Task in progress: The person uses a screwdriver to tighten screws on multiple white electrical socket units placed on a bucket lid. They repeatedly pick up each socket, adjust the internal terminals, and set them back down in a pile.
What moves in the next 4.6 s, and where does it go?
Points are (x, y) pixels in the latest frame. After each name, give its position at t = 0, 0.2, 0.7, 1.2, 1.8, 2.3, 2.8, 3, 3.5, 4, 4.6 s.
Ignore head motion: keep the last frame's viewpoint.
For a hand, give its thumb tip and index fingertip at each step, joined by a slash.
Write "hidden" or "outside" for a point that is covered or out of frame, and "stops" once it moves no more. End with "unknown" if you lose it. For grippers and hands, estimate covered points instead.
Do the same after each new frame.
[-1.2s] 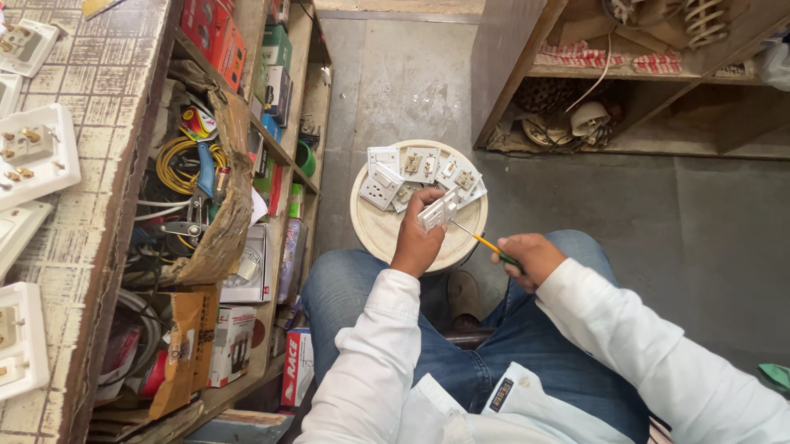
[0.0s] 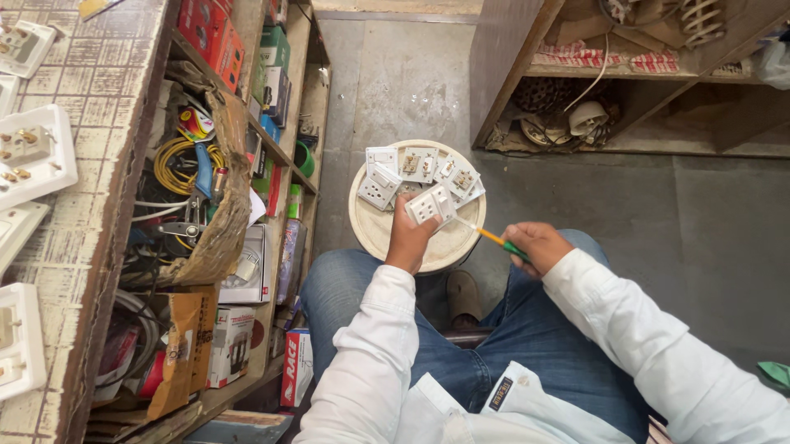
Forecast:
white electrical socket unit: (432, 206) (438, 210) (444, 215) (440, 215) (440, 212) (440, 212) (441, 213) (441, 213) (441, 211) (441, 230) (446, 230)
yellow and green screwdriver: (497, 241) (503, 211) (492, 223) (488, 228) (488, 228) (492, 231) (490, 226) (486, 233) (492, 233) (490, 230) (480, 219)
right hand: (509, 231)/(503, 245) (516, 222)/(513, 212) (503, 234)/(503, 221) (494, 245)/(505, 217) (497, 235)/(504, 237) (492, 248)/(507, 216) (497, 238)/(508, 226) (494, 232)/(496, 237) (492, 244)/(504, 223) (502, 243)/(500, 228) (509, 230)/(502, 220)

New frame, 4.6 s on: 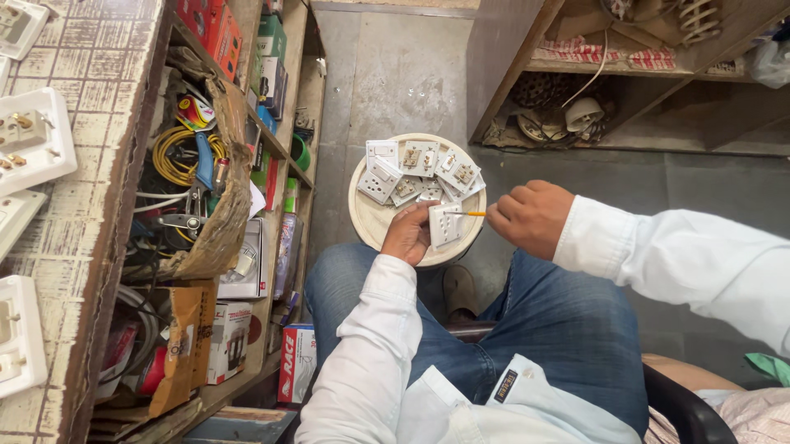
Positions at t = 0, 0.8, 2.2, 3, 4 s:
white electrical socket unit: (446, 224) (432, 223) (426, 196) stops
left hand: (432, 211)/(437, 204) (421, 204)/(428, 198) (425, 199)/(416, 185) stops
right hand: (512, 224)/(505, 214) (489, 208)/(495, 219) (480, 222)/(481, 204) (480, 225)/(479, 209) (473, 223)/(481, 206)

